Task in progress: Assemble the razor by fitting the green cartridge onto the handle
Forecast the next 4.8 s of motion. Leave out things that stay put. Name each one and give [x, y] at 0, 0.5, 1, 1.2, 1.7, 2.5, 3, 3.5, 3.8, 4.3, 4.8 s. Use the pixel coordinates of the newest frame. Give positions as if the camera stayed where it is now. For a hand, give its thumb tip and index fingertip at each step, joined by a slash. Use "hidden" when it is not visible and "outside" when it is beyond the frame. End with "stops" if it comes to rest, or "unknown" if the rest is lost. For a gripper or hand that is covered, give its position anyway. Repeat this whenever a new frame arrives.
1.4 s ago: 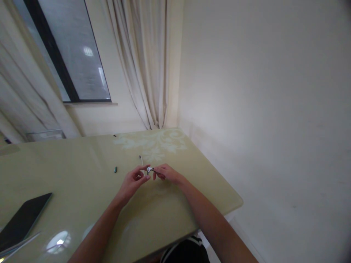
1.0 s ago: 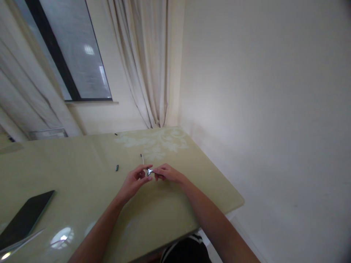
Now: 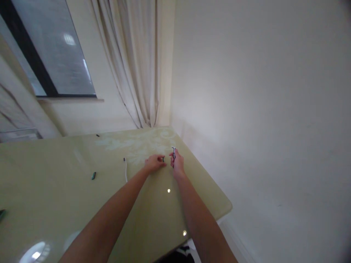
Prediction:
black and silver razor handle: [174, 156] [169, 155] [151, 165] [145, 167] [143, 173] [146, 170] [143, 175] [146, 173] [145, 172] stops
green razor cartridge: [94, 175] [94, 175] [95, 174] [122, 168] [134, 173] [136, 172] [133, 175] [132, 169] stops
left hand: [165, 163]/[165, 156] [137, 166]/[137, 162] [103, 174]/[101, 173] [126, 171]/[123, 165] [142, 176]/[140, 169] [140, 175]/[139, 162] [137, 173]/[140, 177] [134, 174]/[138, 162] stops
right hand: [176, 146]/[170, 155] [170, 147]/[165, 156] [153, 156]/[150, 168] [145, 162]/[143, 170] [138, 173]/[139, 175] [137, 171]/[139, 172] [138, 174]/[138, 171] [138, 173]/[143, 169] [140, 170]/[144, 172] stops

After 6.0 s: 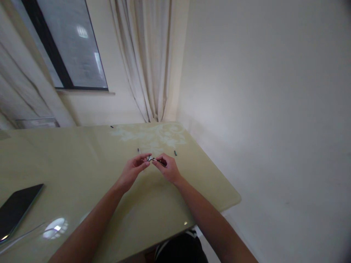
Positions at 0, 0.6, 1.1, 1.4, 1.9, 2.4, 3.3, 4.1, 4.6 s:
black and silver razor handle: [159, 161] [187, 149] [183, 151] [184, 155] stops
green razor cartridge: [175, 153] [175, 153] [175, 153] [175, 153] [174, 154] [159, 160] [159, 165] [151, 160] [150, 159]
green razor cartridge: [149, 159] [181, 146] stops
white toothbrush with dark bristles: [139, 153] [139, 153] [143, 158] [162, 148] [194, 143] [181, 143] [165, 152] [160, 161] [161, 159]
left hand: [151, 162]/[151, 155] [147, 166]/[139, 171] [140, 166]/[138, 172] [154, 161]/[151, 167] [175, 157]/[172, 150] [160, 162]/[159, 160] [159, 168]/[158, 165] [153, 163]/[152, 157] [152, 163]/[150, 156]
right hand: [153, 162]/[156, 163] [184, 147]/[183, 151] [182, 149]/[183, 151] [173, 146]/[171, 153] [186, 141]/[184, 150] [175, 145]/[175, 154] [160, 161]/[163, 164] stops

